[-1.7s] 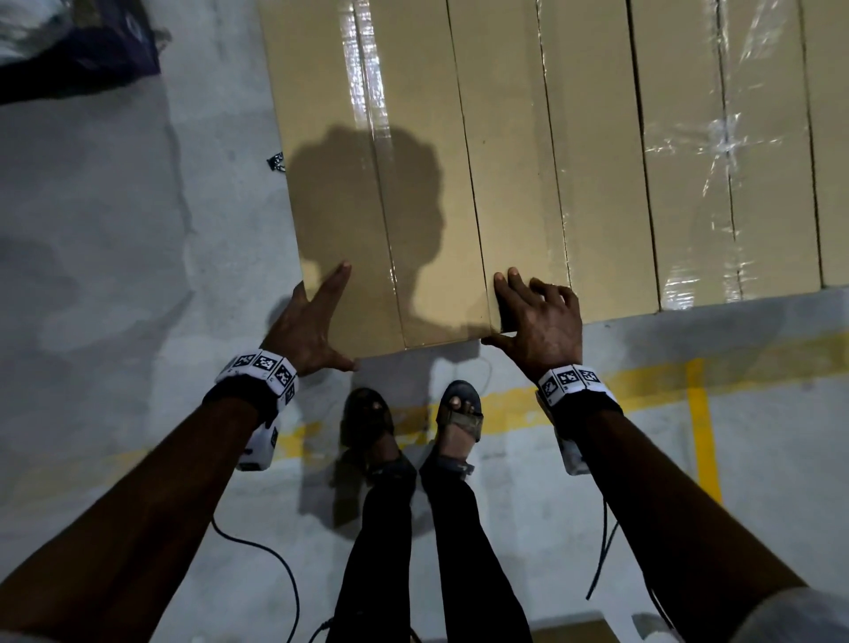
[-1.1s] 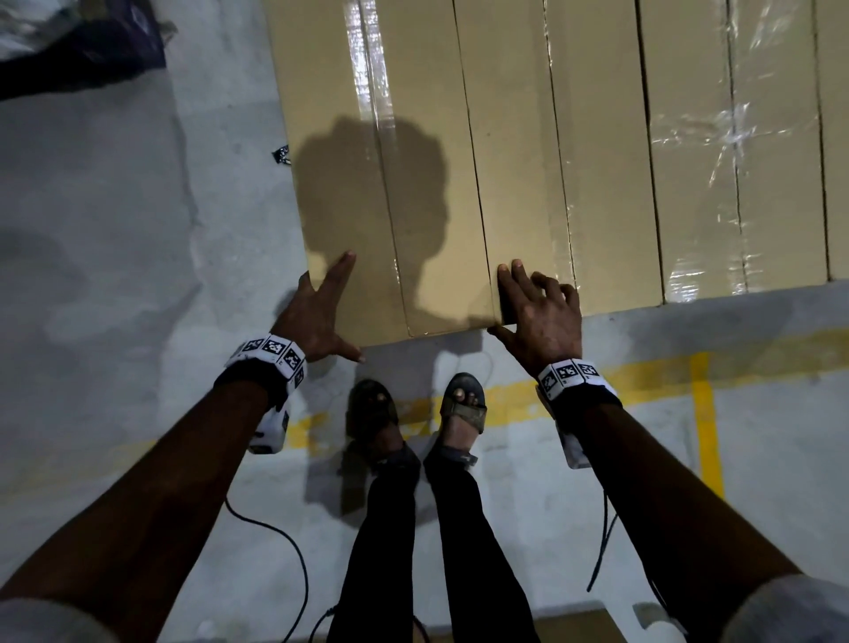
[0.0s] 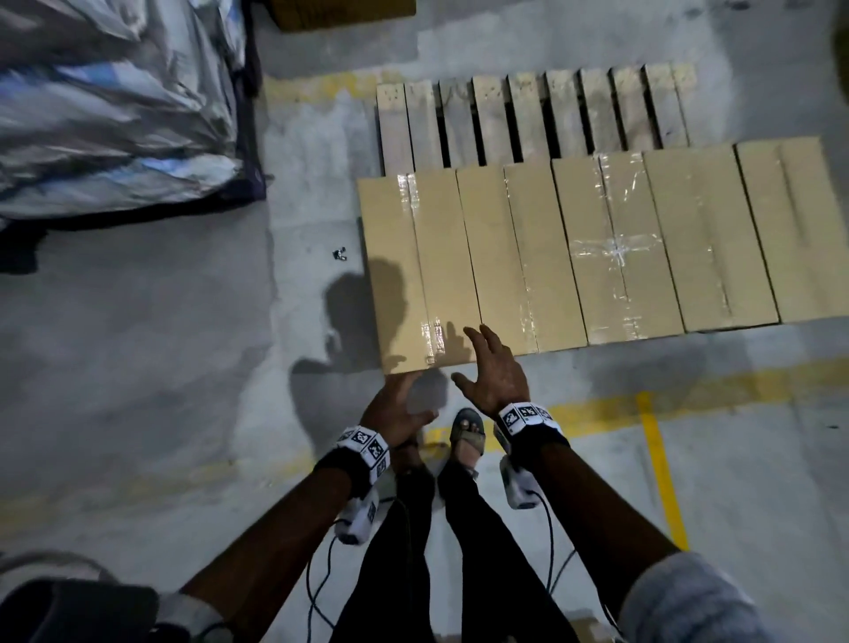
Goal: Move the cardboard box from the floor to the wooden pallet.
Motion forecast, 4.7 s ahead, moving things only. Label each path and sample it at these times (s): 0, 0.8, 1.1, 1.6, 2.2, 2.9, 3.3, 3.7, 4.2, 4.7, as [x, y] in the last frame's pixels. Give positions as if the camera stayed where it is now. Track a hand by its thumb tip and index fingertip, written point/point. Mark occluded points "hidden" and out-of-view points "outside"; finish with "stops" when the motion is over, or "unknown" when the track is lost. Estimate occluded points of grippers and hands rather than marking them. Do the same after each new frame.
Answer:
left hand: [431, 412]/[417, 373] [369, 387]/[356, 361] [296, 327]/[290, 306] [270, 240]/[275, 225] [333, 194]/[330, 193] [372, 190]/[362, 197] [374, 198]/[370, 207] stops
right hand: [455, 375]/[468, 329] [478, 375]/[504, 331] [401, 341]/[432, 306] [320, 262]/[365, 253] [356, 206]/[358, 216] [387, 254]/[376, 265] [388, 263]/[379, 266] stops

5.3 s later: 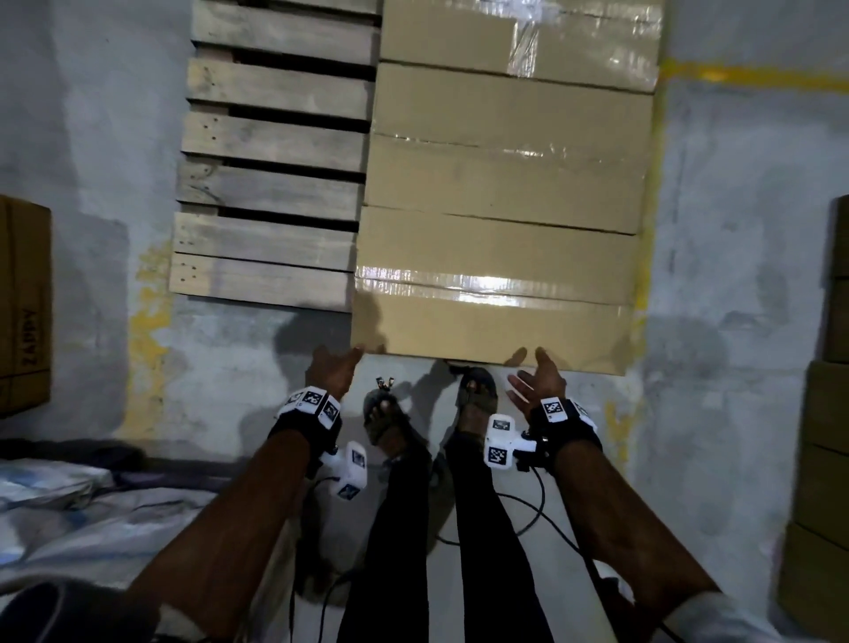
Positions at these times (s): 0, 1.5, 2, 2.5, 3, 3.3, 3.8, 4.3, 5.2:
left hand: [367, 341]/[326, 348] outside outside outside outside outside outside outside outside
right hand: [533, 348]/[527, 359] outside outside outside outside outside outside outside outside

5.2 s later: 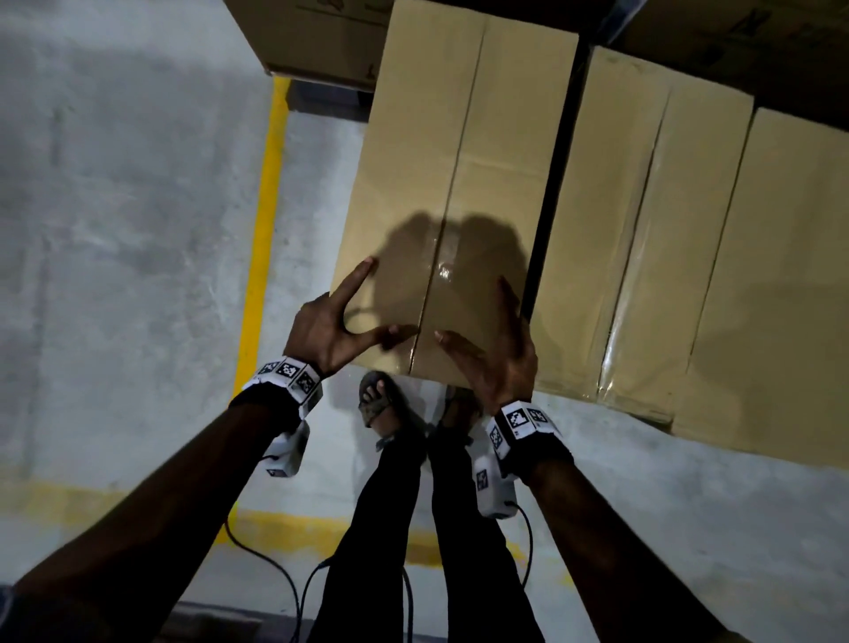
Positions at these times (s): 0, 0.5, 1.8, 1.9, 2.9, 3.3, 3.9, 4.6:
cardboard box with creased top flap: [448, 199] [384, 81] hidden hidden hidden hidden hidden hidden
left hand: [397, 325]/[370, 256] [371, 365]/[227, 205] unknown
right hand: [442, 331]/[504, 279] [449, 320]/[566, 150] unknown

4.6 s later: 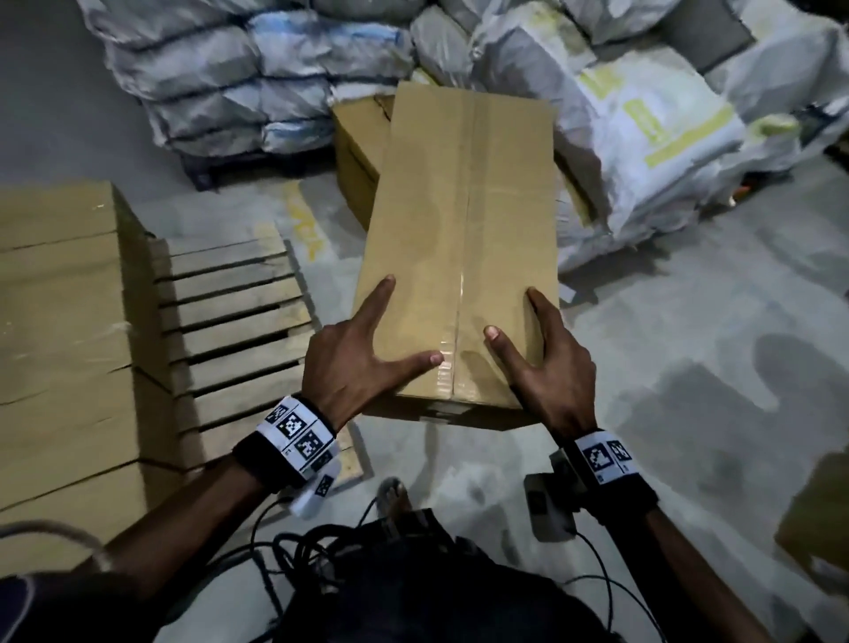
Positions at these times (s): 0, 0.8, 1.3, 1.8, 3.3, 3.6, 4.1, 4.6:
cardboard box with creased top flap: [462, 249] [211, 291] [268, 419] [317, 464] [276, 477] [268, 482] [263, 484] [261, 487]
left hand: [439, 349]/[386, 272] [341, 274]/[251, 276] [388, 351]/[324, 392] [405, 423]/[358, 457] [376, 443]/[328, 470] [373, 443]/[323, 473] stops
right hand: [495, 327]/[535, 288] [316, 219]/[294, 201] [332, 320]/[299, 315] [355, 403]/[329, 398] [361, 392]/[312, 411] [358, 395]/[306, 414] stops

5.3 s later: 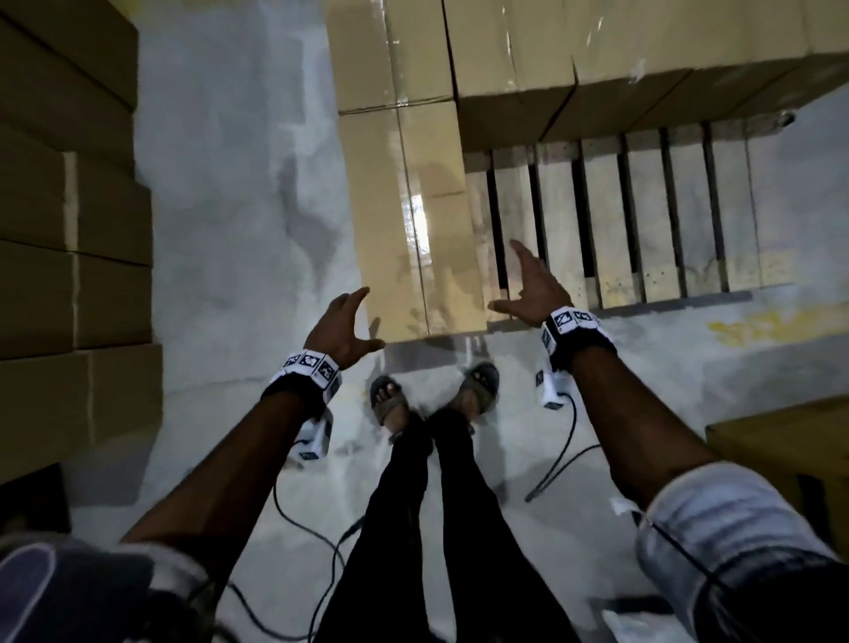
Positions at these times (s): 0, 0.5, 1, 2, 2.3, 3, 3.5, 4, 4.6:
left hand: [385, 342]/[365, 286] [377, 345]/[360, 288] [154, 268]/[155, 222] outside outside outside outside outside outside
right hand: [487, 305]/[513, 237] [491, 317]/[510, 249] [268, 207]/[285, 152] outside outside outside outside outside outside

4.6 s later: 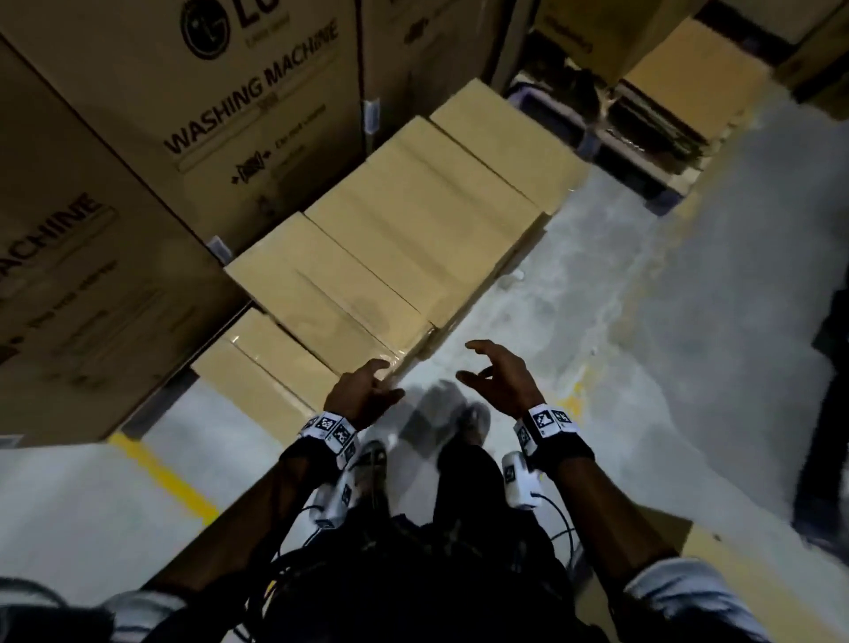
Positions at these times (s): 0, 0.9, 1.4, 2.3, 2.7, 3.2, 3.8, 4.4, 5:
cardboard box with wrinkled tape: [329, 294] [316, 308] [309, 313] [307, 310] [291, 321] [164, 321] outside outside hidden
left hand: [404, 390]/[389, 366] [395, 337]/[360, 347] [392, 358]/[351, 360] [355, 339]/[304, 342] [359, 346]/[281, 361] [346, 320]/[211, 393] outside unknown
right hand: [457, 375]/[464, 346] [413, 329]/[402, 308] [395, 343]/[386, 309] [367, 321]/[366, 291] [369, 325]/[355, 281] [346, 287]/[285, 223] outside/[32, 611] outside unknown

